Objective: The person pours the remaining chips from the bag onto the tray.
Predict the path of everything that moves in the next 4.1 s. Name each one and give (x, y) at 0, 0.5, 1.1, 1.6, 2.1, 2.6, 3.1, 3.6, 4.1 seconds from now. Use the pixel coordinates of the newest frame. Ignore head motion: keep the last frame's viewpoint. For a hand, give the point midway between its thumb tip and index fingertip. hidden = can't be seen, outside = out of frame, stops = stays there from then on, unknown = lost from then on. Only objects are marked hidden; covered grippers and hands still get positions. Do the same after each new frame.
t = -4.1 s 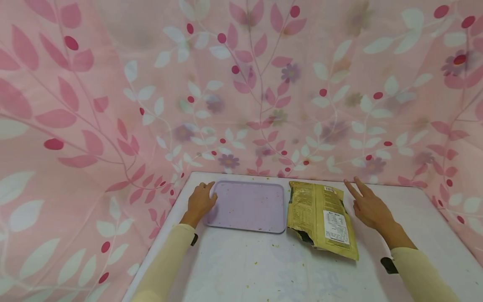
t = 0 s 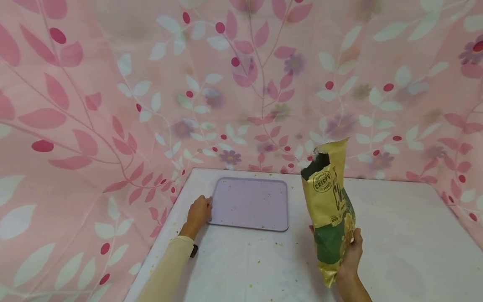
yellow and green chips bag: (330, 210) (318, 199) (309, 188) (292, 192) (290, 187) (281, 193) (281, 189) stops
right hand: (345, 224) (336, 215) (324, 199) (309, 202) (307, 195) (303, 201) (300, 198) stops

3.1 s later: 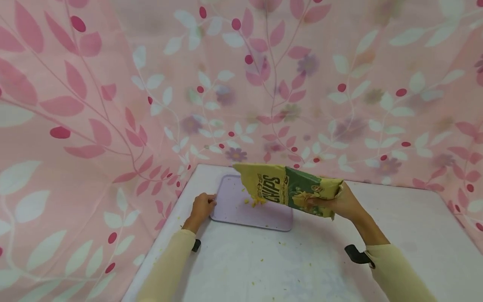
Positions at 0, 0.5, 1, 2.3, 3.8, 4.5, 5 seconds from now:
right hand: (309, 198) (309, 196) (311, 196) (310, 193) (314, 194) (315, 191) (314, 189)

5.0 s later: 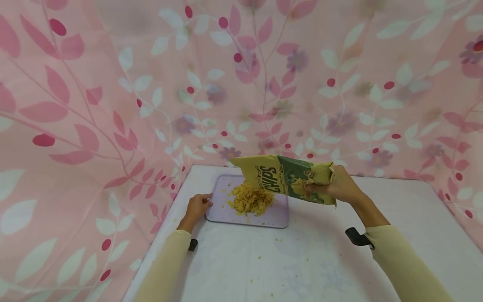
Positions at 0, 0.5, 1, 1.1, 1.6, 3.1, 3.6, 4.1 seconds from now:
yellow and green chips bag: (284, 177) (281, 176) (282, 174) (283, 170) (285, 170) (277, 170) stops
right hand: (308, 185) (305, 184) (305, 182) (305, 182) (309, 180) (301, 179) stops

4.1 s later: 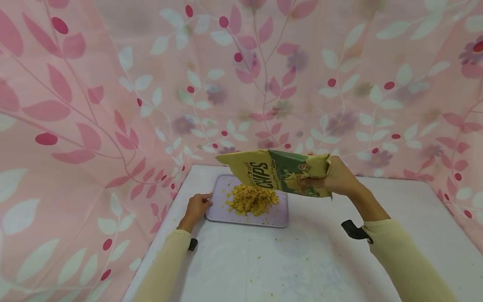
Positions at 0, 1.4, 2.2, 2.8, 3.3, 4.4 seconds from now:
yellow and green chips bag: (276, 171) (277, 185) (319, 154) (340, 160) (350, 171) hidden
right hand: (301, 181) (299, 191) (331, 174) (352, 180) (364, 188) unknown

